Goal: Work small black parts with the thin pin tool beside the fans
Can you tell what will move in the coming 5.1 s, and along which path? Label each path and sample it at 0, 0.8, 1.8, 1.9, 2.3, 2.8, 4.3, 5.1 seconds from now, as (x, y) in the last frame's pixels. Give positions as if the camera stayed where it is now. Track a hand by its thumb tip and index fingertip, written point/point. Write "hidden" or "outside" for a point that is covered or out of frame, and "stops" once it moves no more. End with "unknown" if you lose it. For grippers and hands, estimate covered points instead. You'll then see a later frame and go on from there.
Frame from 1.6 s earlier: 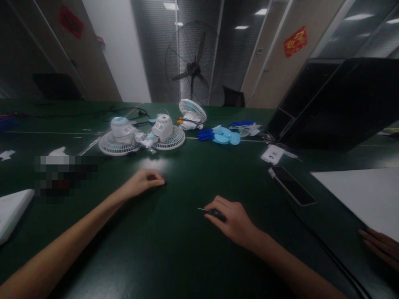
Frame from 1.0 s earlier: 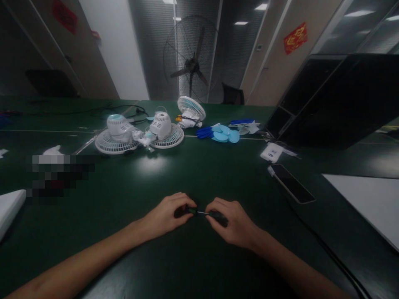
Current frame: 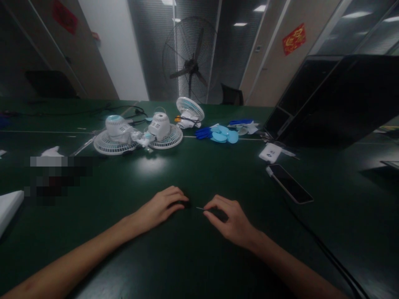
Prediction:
small black plastic part: (186, 203) (133, 161) (129, 160) (129, 160) (129, 160) (130, 161) (134, 163) (187, 207)
left hand: (182, 204)/(190, 201) (131, 166)/(131, 162) unknown

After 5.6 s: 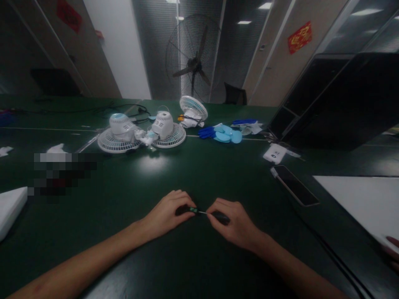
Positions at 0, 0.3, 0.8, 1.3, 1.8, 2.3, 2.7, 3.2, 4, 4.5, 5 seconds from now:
small black plastic part: (189, 209) (190, 213) (190, 214) (190, 205) (136, 159) stops
left hand: (194, 215)/(195, 211) (196, 219)/(198, 215) (197, 220)/(198, 215) (184, 206)/(194, 204) (134, 163)/(134, 158) (133, 159)/(132, 155) (138, 160)/(136, 157) (137, 159)/(136, 156) unknown
right hand: (210, 216)/(208, 218) (207, 218)/(204, 218) (207, 218)/(204, 218) (211, 215)/(208, 215) (211, 216)/(209, 215) (211, 216)/(208, 216) (211, 215)/(207, 215) (210, 217)/(207, 216) (210, 214)/(207, 216) (211, 212)/(206, 214) (212, 208)/(211, 214)

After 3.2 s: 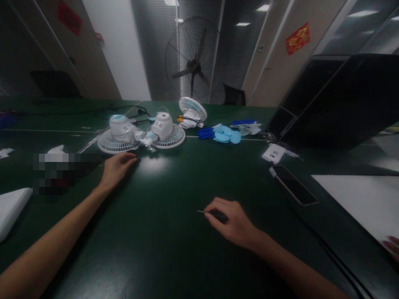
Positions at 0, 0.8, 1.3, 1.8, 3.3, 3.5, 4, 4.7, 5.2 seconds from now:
small black plastic part: (136, 159) (135, 160) (135, 160) (135, 160) (187, 210) (189, 211) (188, 212) (191, 210) (136, 159)
right hand: (209, 216)/(206, 216) (209, 213)/(206, 216) (210, 211)/(205, 214) (211, 207)/(210, 213) (208, 216)/(206, 217) (206, 216)/(203, 216) (209, 217)/(207, 219) (210, 213)/(207, 213) (212, 211)/(209, 213)

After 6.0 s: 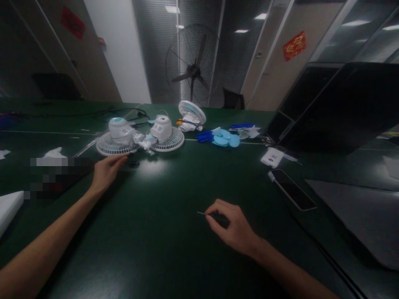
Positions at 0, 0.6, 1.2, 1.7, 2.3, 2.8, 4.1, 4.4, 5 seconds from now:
small black plastic part: (133, 164) (133, 163) (135, 163) (174, 195) (187, 214) (189, 216) (189, 217) (175, 194) (130, 160)
left hand: (127, 159)/(126, 154) (131, 160)/(129, 156) (136, 164)/(135, 160) (177, 198)/(180, 196) (190, 218)/(195, 215) (193, 223)/(197, 218) (189, 228)/(198, 218) (169, 195)/(177, 193) (127, 166)/(126, 159)

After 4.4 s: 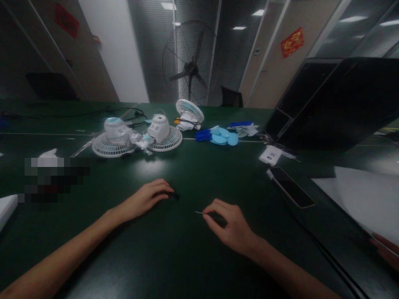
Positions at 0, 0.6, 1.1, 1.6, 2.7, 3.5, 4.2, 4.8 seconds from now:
small black plastic part: (173, 194) (126, 161) (125, 161) (127, 162) (127, 163) (126, 163) (125, 164) (156, 177)
left hand: (166, 196)/(175, 194) (124, 167)/(122, 160) (122, 166)/(118, 164) (128, 163)/(126, 160) (129, 161)/(127, 162) (129, 164)/(133, 158) (131, 164)/(131, 160) (159, 180)/(163, 175)

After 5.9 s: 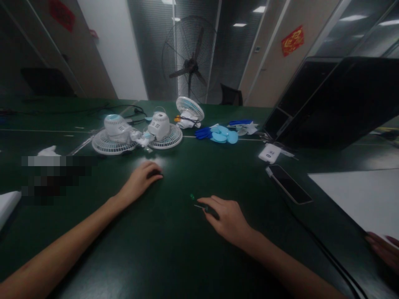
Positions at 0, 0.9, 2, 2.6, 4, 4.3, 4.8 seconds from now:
small black plastic part: (152, 174) (141, 162) (141, 162) (141, 162) (141, 162) (142, 162) (144, 164)
tiny green circuit board: (192, 197) (192, 197) (132, 162) (132, 162) hidden hidden hidden
left hand: (162, 177)/(162, 173) (166, 183)/(175, 177) (134, 157)/(133, 153) (133, 157)/(133, 154) (140, 162)/(140, 159) (140, 162)/(140, 159) (145, 164)/(146, 163)

